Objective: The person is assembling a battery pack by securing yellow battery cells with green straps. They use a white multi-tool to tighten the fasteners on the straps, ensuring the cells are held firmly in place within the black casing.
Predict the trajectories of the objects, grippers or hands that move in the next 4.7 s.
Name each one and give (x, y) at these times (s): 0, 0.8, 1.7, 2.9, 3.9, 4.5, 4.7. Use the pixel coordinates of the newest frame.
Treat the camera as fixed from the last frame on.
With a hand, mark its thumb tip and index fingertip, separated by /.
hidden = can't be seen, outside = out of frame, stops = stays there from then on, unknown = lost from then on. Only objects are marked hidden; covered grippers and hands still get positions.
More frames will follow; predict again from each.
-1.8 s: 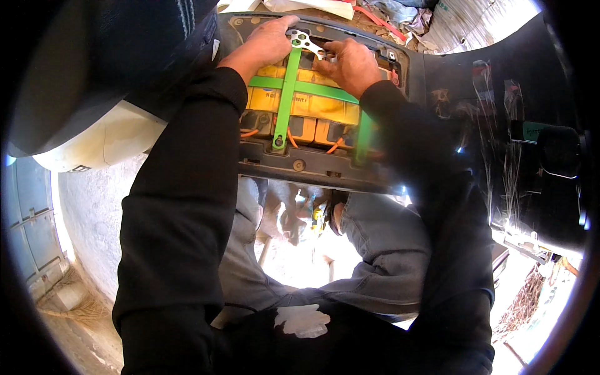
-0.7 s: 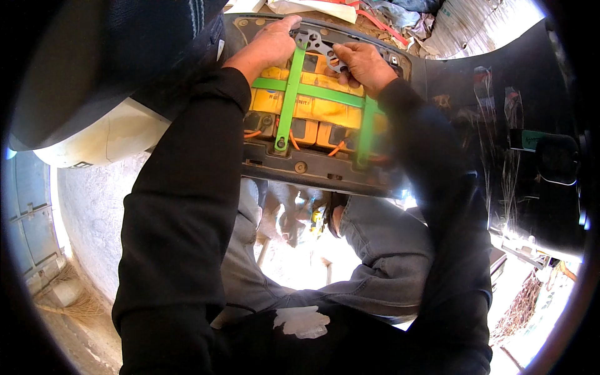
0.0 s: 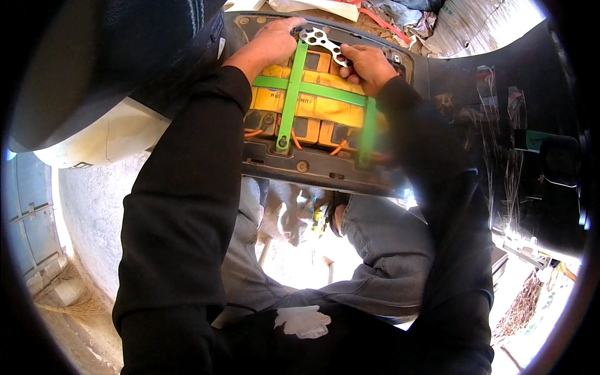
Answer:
silver multi-hole wrench: (328, 45) (330, 42) (328, 41) (327, 51) (329, 51) (315, 54) (322, 48)
left hand: (292, 40)/(303, 22) (295, 38)/(305, 28) (291, 47)/(299, 42) (294, 42)/(307, 29) (295, 42)/(309, 29) (293, 41)/(307, 27) (294, 41)/(306, 26)
right hand: (342, 46)/(338, 58) (345, 46)/(345, 49) (348, 47)/(347, 48) (343, 58)/(343, 59) (340, 60)/(337, 60) (325, 57)/(328, 58) (339, 55)/(340, 55)

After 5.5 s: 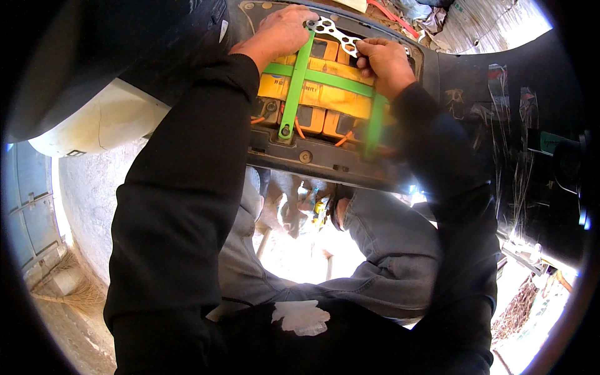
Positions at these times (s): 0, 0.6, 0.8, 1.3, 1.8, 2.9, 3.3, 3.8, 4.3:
silver multi-hole wrench: (338, 35) (335, 34) (339, 27) (336, 32) (356, 31) (334, 32) (338, 24) (337, 33) (337, 22)
left hand: (299, 27)/(311, 14) (297, 27)/(309, 14) (301, 28)/(313, 14) (299, 28)/(309, 15) (298, 37)/(303, 28) (300, 28)/(309, 15) stops
right hand: (357, 42)/(354, 44) (355, 42)/(353, 42) (364, 28)/(362, 29) (358, 36)/(358, 37) (368, 25)/(366, 29) (357, 34)/(356, 35) (366, 25)/(367, 25) (349, 37)/(350, 44) (356, 19)/(354, 21)

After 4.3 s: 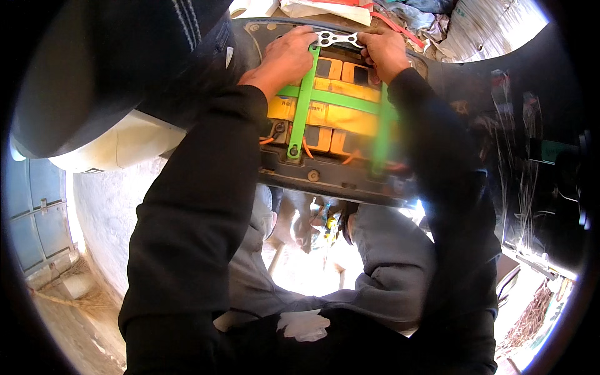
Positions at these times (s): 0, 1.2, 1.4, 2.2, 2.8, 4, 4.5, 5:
silver multi-hole wrench: (340, 38) (355, 25) (349, 6) (322, 137) (325, 139) (295, 175) (313, 123) (302, 27)
left hand: (305, 48)/(312, 34) (382, 131)/(384, 119) (397, 234)/(405, 214) (346, 258)/(354, 241) (348, 255)/(350, 243) (399, 273)/(404, 264) (417, 201)/(422, 188) (397, 208)/(404, 198)
right hand: (358, 34)/(356, 37) (362, 15)/(352, 15) outside (333, 125)/(333, 131) (335, 133)/(343, 138) (290, 180)/(289, 195) (302, 127)/(308, 128) (310, 32)/(315, 34)

